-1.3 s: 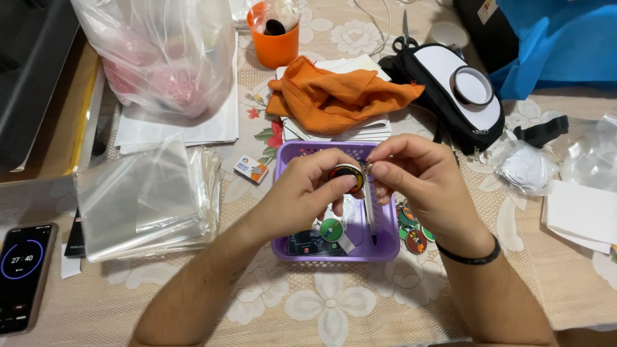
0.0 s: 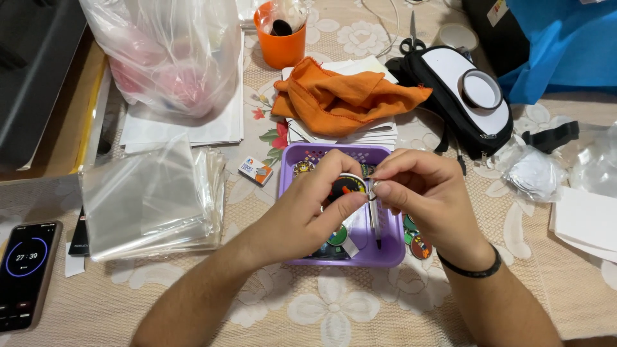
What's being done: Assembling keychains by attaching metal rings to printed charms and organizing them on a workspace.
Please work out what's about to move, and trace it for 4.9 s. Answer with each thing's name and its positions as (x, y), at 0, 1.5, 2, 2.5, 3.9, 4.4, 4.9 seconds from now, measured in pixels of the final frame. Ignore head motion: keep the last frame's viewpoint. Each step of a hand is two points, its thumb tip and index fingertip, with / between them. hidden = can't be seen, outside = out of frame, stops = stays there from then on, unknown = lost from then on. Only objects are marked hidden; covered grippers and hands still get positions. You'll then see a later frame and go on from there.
black and yellow round charm: (349, 189) (351, 190) (356, 198) (354, 204) (359, 209) (364, 211) (349, 194)
metal key ring: (372, 189) (371, 190) (374, 197) (374, 203) (373, 205) (380, 200) (371, 195)
left hand: (360, 192)/(362, 178) (362, 195)/(361, 195) (365, 203)/(367, 198) (367, 212)/(367, 201) (360, 205)/(365, 204) (354, 213)/(368, 208) (365, 202)/(363, 189)
right hand: (374, 187)/(374, 177) (376, 184)/(378, 183) (379, 188)/(377, 186) (378, 197)/(375, 193) (378, 197)/(378, 195) (380, 194)/(381, 197) (372, 182)/(372, 174)

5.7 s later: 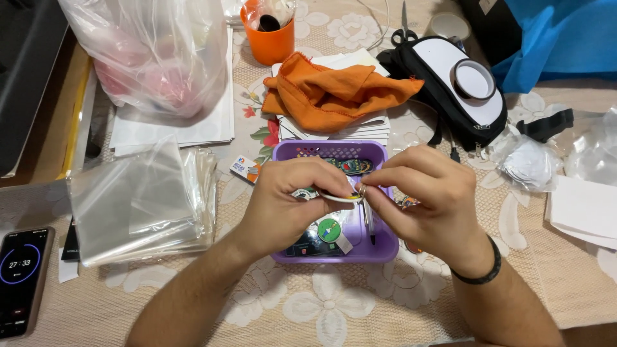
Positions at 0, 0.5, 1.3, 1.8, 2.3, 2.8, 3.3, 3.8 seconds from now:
black and yellow round charm: (340, 196) (354, 203) (400, 219) (432, 231) stops
metal key ring: (362, 191) (376, 194) hidden hidden hidden hidden hidden hidden
small clear bag of key rings: (410, 158) (410, 158) (410, 158) (410, 158) (405, 168) (388, 164) (349, 178) (350, 188)
left hand: (349, 199)/(348, 196) (355, 208)/(359, 205) (349, 203)/(350, 204) (349, 206)/(352, 206) (352, 203)/(353, 204) (370, 213)/(345, 135) (356, 192)/(365, 170) (356, 197)/(359, 184)
right hand: (362, 182)/(367, 185) (378, 188)/(389, 197) (411, 215)/(422, 221) (413, 150)/(415, 134) (410, 145)/(410, 138) (404, 137)/(416, 139) (415, 166)/(394, 181) (386, 172)/(360, 174)

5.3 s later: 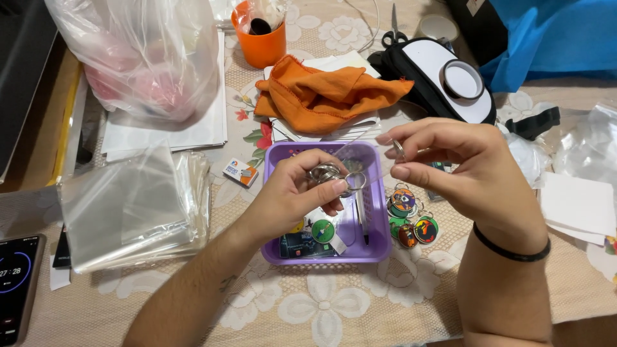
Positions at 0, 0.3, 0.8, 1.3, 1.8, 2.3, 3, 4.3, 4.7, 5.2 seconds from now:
small clear bag of key rings: (337, 173) (337, 172) (337, 173) (402, 141) (393, 177) (392, 186) hidden hidden hidden hidden
metal key ring: (398, 148) (440, 154) (388, 175) (416, 143) (384, 153) (355, 163) (338, 182) (360, 184) (357, 193) (363, 197)
left hand: (345, 185)/(345, 175) (344, 185)/(345, 174) (344, 183)/(344, 174) (343, 185)/(346, 150) (344, 187)/(347, 152) (345, 181)/(346, 168) (344, 189)/(342, 195) (337, 181)/(344, 177) (314, 198)/(320, 197) (318, 202)/(313, 192)
right hand: (394, 174)/(406, 169) (427, 143)/(425, 139) (384, 176)/(380, 171) (416, 140)/(419, 138) (394, 160)/(398, 156) (353, 158)/(345, 152) (332, 197)/(330, 170) (358, 174)/(354, 175) (358, 194)/(349, 183) (370, 201)/(366, 191)

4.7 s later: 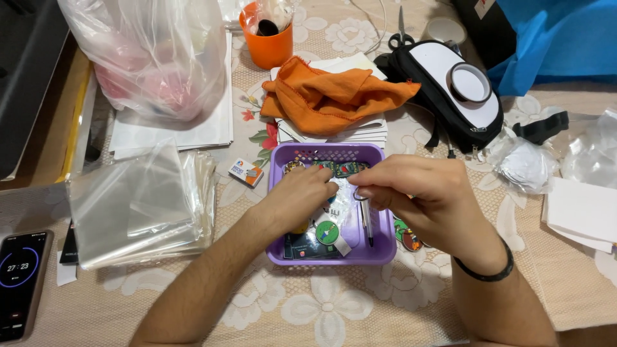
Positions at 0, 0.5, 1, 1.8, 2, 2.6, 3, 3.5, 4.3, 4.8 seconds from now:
yellow and blue round charm: hidden (327, 195) (333, 181) (331, 196) (329, 183) (335, 180) (339, 178) (336, 181) (331, 170) (333, 173)
metal key ring: (362, 193) (367, 196) (371, 200) (371, 201) (372, 195) (364, 192) (352, 199) (358, 181) (339, 186) (352, 177)
left hand: (317, 198)/(323, 197) (321, 202)/(317, 192) (343, 187)/(344, 183) (354, 201)/(355, 200) (337, 180)/(354, 166) (343, 188)/(342, 178) (346, 184)/(347, 179) (348, 187)/(342, 176) (334, 177)/(335, 163) (340, 179)/(343, 168)
right hand: (362, 193)/(353, 182) (374, 200)/(370, 191) (373, 203)/(366, 186) (370, 200)/(373, 198) (369, 195)/(371, 191) (365, 195)/(366, 191) (350, 200)/(351, 192) (360, 180)/(360, 176) (342, 181)/(339, 173) (354, 171)/(356, 167)

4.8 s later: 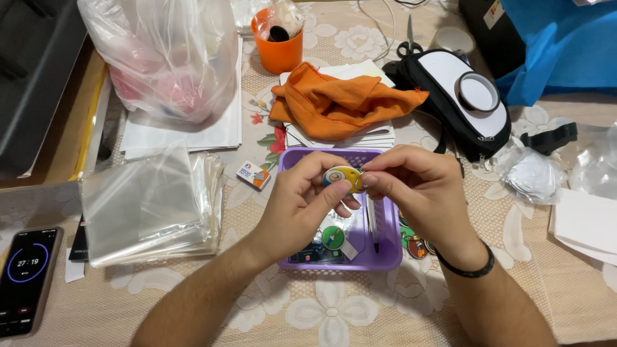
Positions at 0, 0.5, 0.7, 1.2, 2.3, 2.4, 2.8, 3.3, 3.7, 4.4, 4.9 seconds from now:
yellow and blue round charm: (343, 179) (348, 188) (349, 190) (343, 194) (337, 221) (333, 225) (335, 219) (345, 196) (336, 185) (334, 189) (343, 181)
metal key ring: (362, 183) (362, 185) (363, 191) (358, 193) (344, 214) (343, 214) (346, 209) (352, 188) (352, 182) (356, 182) (358, 181)
left hand: (350, 185)/(353, 174) (353, 195)/(357, 189) (353, 198)/(357, 189) (345, 197)/(349, 191) (338, 223)/(334, 223) (338, 220)/(336, 220) (343, 219)/(339, 216) (346, 202)/(341, 198) (345, 188)/(348, 181) (350, 194)/(343, 189) (358, 209)/(344, 214)
right hand: (363, 178)/(366, 173) (366, 185)/(367, 179) (365, 188)/(367, 184) (362, 185)/(359, 182) (344, 208)/(346, 211) (345, 206)/(345, 211) (347, 201)/(347, 206) (356, 179)/(351, 181) (357, 170)/(355, 175) stops

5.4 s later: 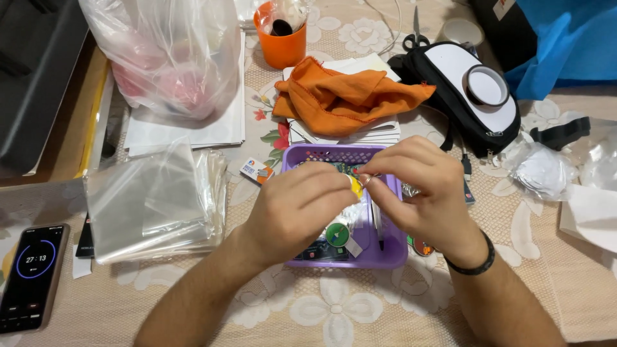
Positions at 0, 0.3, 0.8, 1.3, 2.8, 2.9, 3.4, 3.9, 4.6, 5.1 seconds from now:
small clear bag of key rings: hidden (412, 185) (412, 185) (411, 182) (348, 193) (349, 194) (351, 194) (354, 198) (349, 196) (411, 181)
yellow and blue round charm: (353, 187) (373, 197) (406, 214) (437, 230) stops
metal key ring: (364, 180) (435, 154) hidden hidden hidden hidden hidden hidden hidden hidden
metal key ring: hidden hidden hidden hidden hidden hidden hidden hidden (366, 192) (415, 169)
left hand: (346, 199)/(354, 195) (358, 209)/(356, 204) (363, 214)/(356, 215) (366, 211)/(358, 205) (351, 203)/(352, 186) (355, 204)/(355, 189) (360, 204)/(349, 188) (360, 208)/(354, 194) (360, 213)/(357, 186) (353, 199)/(351, 175)
right hand: (363, 174)/(363, 174) (421, 157)/(414, 169) (413, 220)/(419, 219) (403, 160)/(411, 157) (375, 208)/(385, 198) (369, 199)/(380, 181) (385, 194)/(392, 196) (385, 202)/(379, 191) (369, 197)/(367, 194) (421, 171)/(418, 168)

